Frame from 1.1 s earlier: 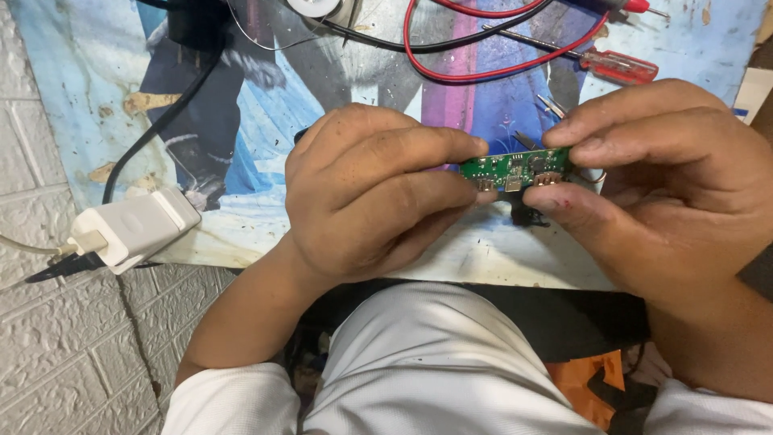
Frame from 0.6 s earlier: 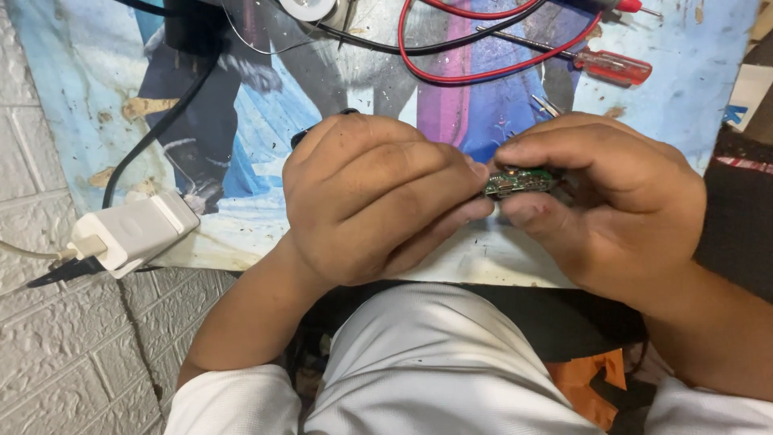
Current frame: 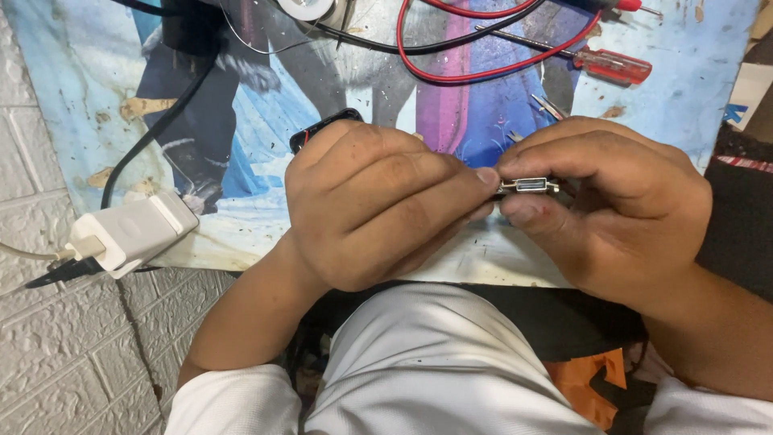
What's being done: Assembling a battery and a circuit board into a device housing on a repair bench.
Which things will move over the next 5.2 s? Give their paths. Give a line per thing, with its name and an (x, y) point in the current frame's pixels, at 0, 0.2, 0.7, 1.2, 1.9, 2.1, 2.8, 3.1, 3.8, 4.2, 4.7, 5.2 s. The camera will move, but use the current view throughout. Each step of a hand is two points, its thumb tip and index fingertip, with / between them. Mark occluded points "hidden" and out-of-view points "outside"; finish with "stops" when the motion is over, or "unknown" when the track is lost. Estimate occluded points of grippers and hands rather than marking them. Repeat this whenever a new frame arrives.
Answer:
green circuit board with USB ports: (512, 186) (511, 187) (519, 183) (509, 190) (500, 193) (500, 190) (503, 169) stops
left hand: (476, 196)/(490, 175) (471, 198)/(487, 172) (492, 203)/(499, 174) (491, 209)/(486, 176) (484, 194)/(475, 179) (475, 193)/(476, 175) (478, 183)/(475, 141) (476, 178)/(472, 136) (461, 174)/(470, 142) (494, 196)/(477, 142) (489, 186)/(475, 142) (490, 186)/(476, 142)
right hand: (502, 197)/(512, 170) (511, 205)/(513, 170) (527, 193)/(520, 171) (510, 208)/(527, 167) (498, 200)/(512, 178) (505, 198)/(513, 173) (547, 161)/(556, 131) (550, 161)/(554, 136) (569, 152)/(564, 118) (569, 154)/(572, 110) stops

